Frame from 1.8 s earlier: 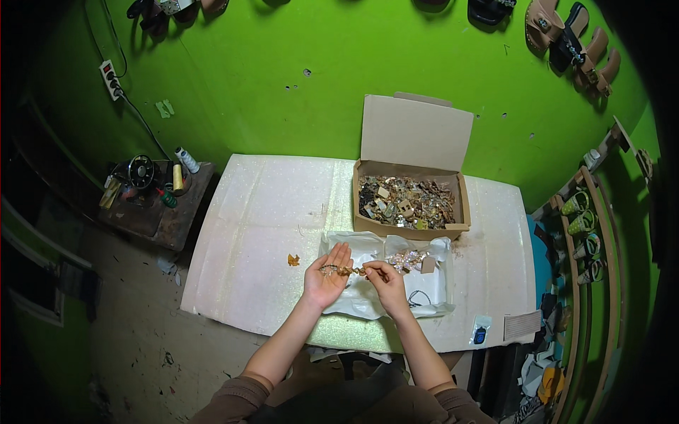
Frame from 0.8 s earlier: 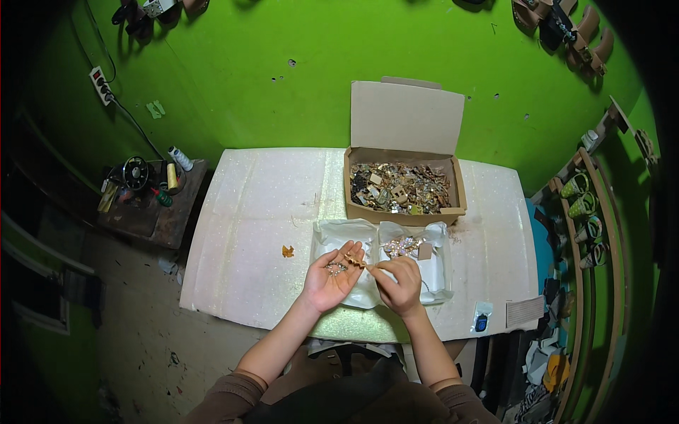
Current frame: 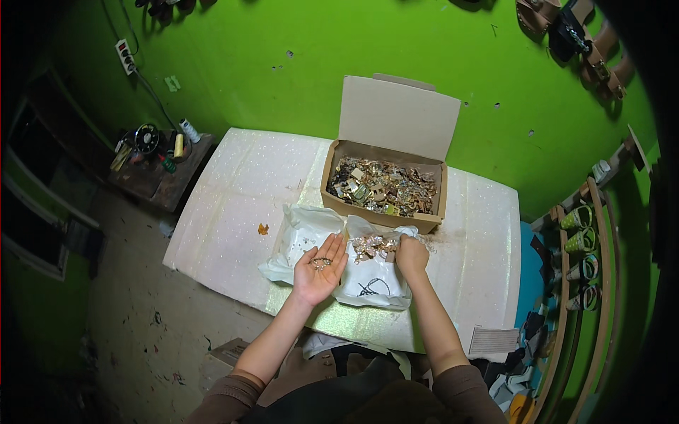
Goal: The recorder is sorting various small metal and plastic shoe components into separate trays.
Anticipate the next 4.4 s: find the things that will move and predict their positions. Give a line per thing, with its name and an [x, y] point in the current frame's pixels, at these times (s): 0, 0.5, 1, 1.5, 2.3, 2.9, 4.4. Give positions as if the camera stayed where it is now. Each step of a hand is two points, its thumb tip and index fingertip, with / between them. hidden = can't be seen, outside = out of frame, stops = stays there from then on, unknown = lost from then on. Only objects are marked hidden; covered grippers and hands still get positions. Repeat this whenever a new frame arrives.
dark curved metal piece: [321, 260] [337, 269] [384, 262] hidden hidden hidden hidden
bunch of small silver studs: [319, 265] [333, 274] [324, 273] [314, 274] [311, 274] [285, 258] [304, 247]
left hand: [317, 248]/[333, 235] [329, 256]/[346, 242] [321, 257]/[334, 243] [309, 259]/[320, 244] [305, 260]/[317, 245] [290, 244]/[306, 242] [287, 229]/[305, 230]
right hand: [402, 243]/[404, 244] [353, 271]/[354, 266] [378, 268]/[379, 264] [375, 290]/[374, 277] [368, 288]/[369, 285] [337, 257]/[330, 253] [326, 253]/[330, 242]

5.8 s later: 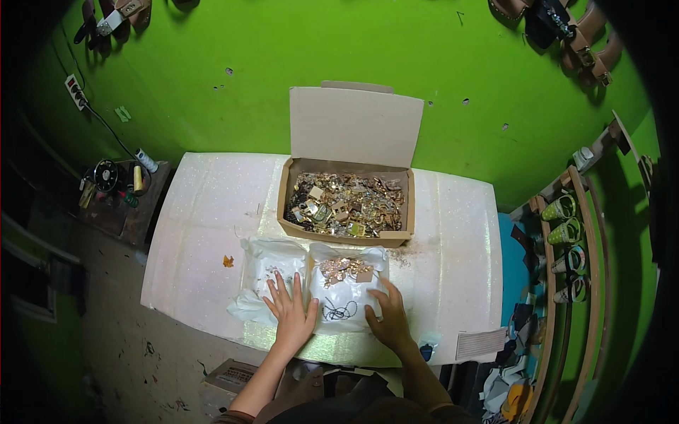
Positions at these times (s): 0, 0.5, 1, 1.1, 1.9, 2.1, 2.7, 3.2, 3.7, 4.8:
handful of small gold metal fittings: hidden hidden hidden hidden hidden hidden [395, 187] [370, 172] [342, 210] [323, 270]
left hand: [315, 302]/[295, 276] [315, 264]/[298, 238] [352, 214]/[343, 189] [352, 214]/[344, 190] [348, 215]/[342, 197] [347, 214]/[339, 198] [335, 204]/[334, 197] [331, 199]/[345, 198] [339, 192]/[347, 189] [315, 254]/[327, 249]
right hand: [366, 309]/[375, 288] [401, 243]/[401, 232] [373, 224]/[369, 201] [373, 227]/[366, 204] [378, 226]/[371, 215] [379, 225]/[375, 214] [389, 197]/[392, 190] [372, 182]/[376, 174] [343, 205]/[338, 195] [358, 270]/[351, 265]

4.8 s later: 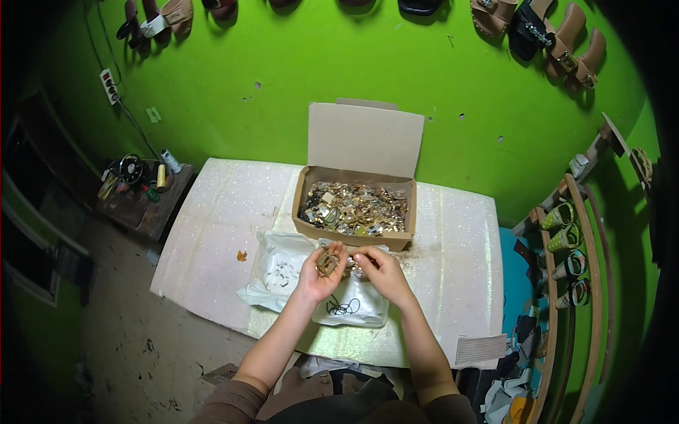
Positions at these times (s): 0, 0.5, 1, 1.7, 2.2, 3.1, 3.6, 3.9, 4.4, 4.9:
handful of small gold metal fittings: [327, 264] [282, 280] [266, 275] [274, 276] [276, 272] [288, 288] [281, 287] [277, 287] [268, 286] [264, 279]
gold rectangular buckle: hidden hidden [272, 271] [292, 272] [345, 268] [331, 263] stops
slim gold metal clasp: hidden hidden hidden hidden hidden hidden [287, 272] [280, 271] [268, 271] [313, 273]
left hand: [320, 249]/[332, 244] [272, 268]/[283, 264] [260, 263]/[269, 258] [273, 260]/[282, 258] [274, 258]/[281, 255] [287, 272]/[296, 273] [282, 272]/[291, 276] [279, 272]/[290, 276] [270, 272]/[278, 275] [265, 264]/[273, 264]
right hand: [358, 258]/[352, 255] [284, 295]/[292, 284] [280, 276]/[284, 275] [305, 281]/[300, 280] [358, 269]/[352, 272] [297, 270]/[298, 264] [284, 259]/[291, 262] [275, 266]/[286, 275] [272, 270]/[272, 265] [327, 272]/[326, 268]

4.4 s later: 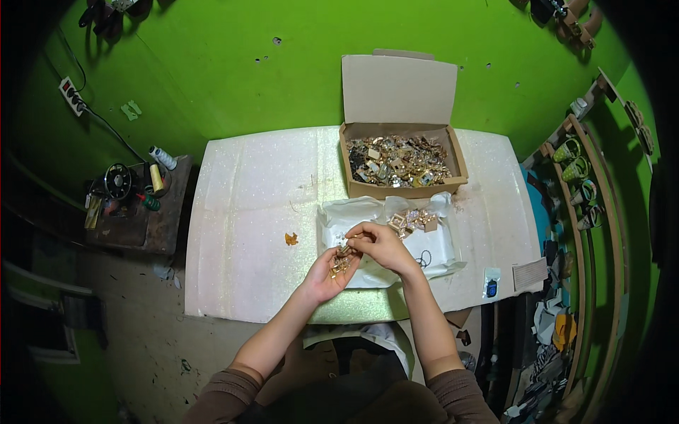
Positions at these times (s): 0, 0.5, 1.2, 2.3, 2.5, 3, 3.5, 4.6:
handful of small gold metal fittings: [339, 264] [335, 258] [350, 253] [348, 264] [352, 257] [360, 258] [367, 259] [351, 259]
slim gold metal clasp: [346, 247] [388, 236] [403, 222] [411, 233] [411, 233] [411, 233] [411, 233] hidden
small gold ornament: hidden hidden hidden [356, 253] [370, 243] [420, 221] [416, 218] [426, 220]
round gold stud: hidden hidden [352, 261] [346, 275] [349, 268] [358, 268] [367, 269] [349, 268]
left hand: [337, 248]/[349, 248] [332, 241]/[342, 238] [340, 237]/[347, 228] [332, 252]/[346, 234] [338, 244]/[353, 228] unknown
right hand: [352, 244]/[348, 239] [405, 231]/[400, 227] [409, 218]/[404, 212] [363, 255]/[356, 251] [373, 242]/[366, 237] [422, 219]/[421, 213] [420, 217]/[418, 213] [364, 254]/[367, 248]

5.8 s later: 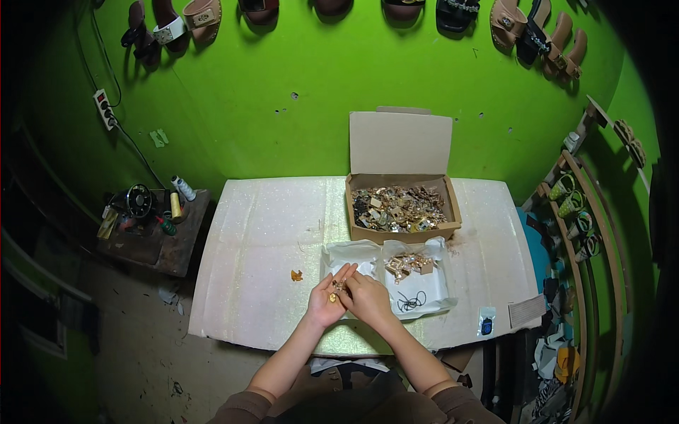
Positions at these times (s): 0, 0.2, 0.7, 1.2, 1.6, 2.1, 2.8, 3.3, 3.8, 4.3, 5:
handful of small gold metal fittings: [337, 290] [342, 291] [368, 287] [346, 299] [323, 301] [334, 282] hidden hidden [333, 284] [339, 286] [353, 280]
small silver fitting: hidden [350, 285] [399, 276] [373, 276] [350, 286] hidden hidden hidden hidden hidden hidden
round gold stud: [332, 298] [340, 298] [371, 293] [350, 304] [326, 308] [333, 290] [359, 274] [352, 289] [352, 289] [352, 289] hidden
left hand: [332, 274]/[350, 265] [339, 275]/[357, 267] [362, 273]/[376, 260] [336, 286]/[345, 271] [311, 288]/[321, 273] [326, 271]/[340, 259] unknown
right hand: [343, 291]/[350, 287] [355, 290]/[360, 286] [399, 273]/[395, 275] [379, 274]/[379, 275] [355, 283]/[356, 281] [336, 293]/[342, 291] [357, 277]/[362, 272] [357, 280]/[363, 280] [358, 267]/[361, 269] [367, 275]/[366, 274] [381, 284]/[393, 257]

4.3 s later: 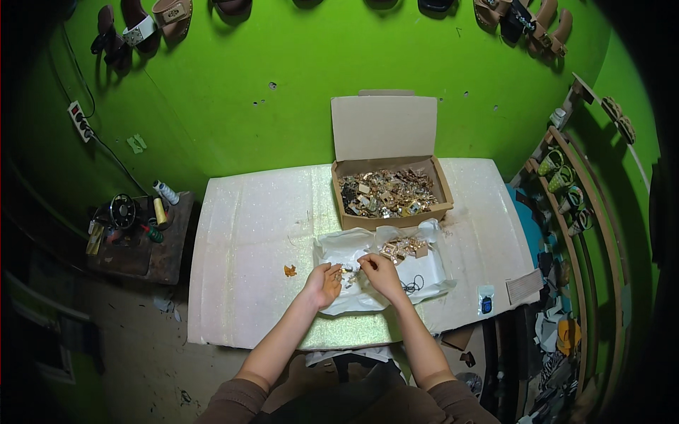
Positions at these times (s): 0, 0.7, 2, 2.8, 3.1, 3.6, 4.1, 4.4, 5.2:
handful of small gold metal fittings: [335, 276] [349, 269] stops
left hand: [329, 264]/[342, 265] [353, 248]/[345, 243] [397, 190]/[380, 191] [399, 188]/[385, 190] [394, 193]/[383, 194] [396, 192]/[387, 193] [395, 192]/[387, 193] [394, 194]/[387, 194] [384, 195]/[385, 192]
right hand: [363, 262]/[361, 261] [378, 270]/[387, 242] [404, 201]/[413, 188] [401, 191]/[405, 179] [412, 192]/[414, 188] [401, 201]/[410, 187] [400, 201]/[408, 189] [401, 202]/[407, 189] [406, 187]/[406, 183]

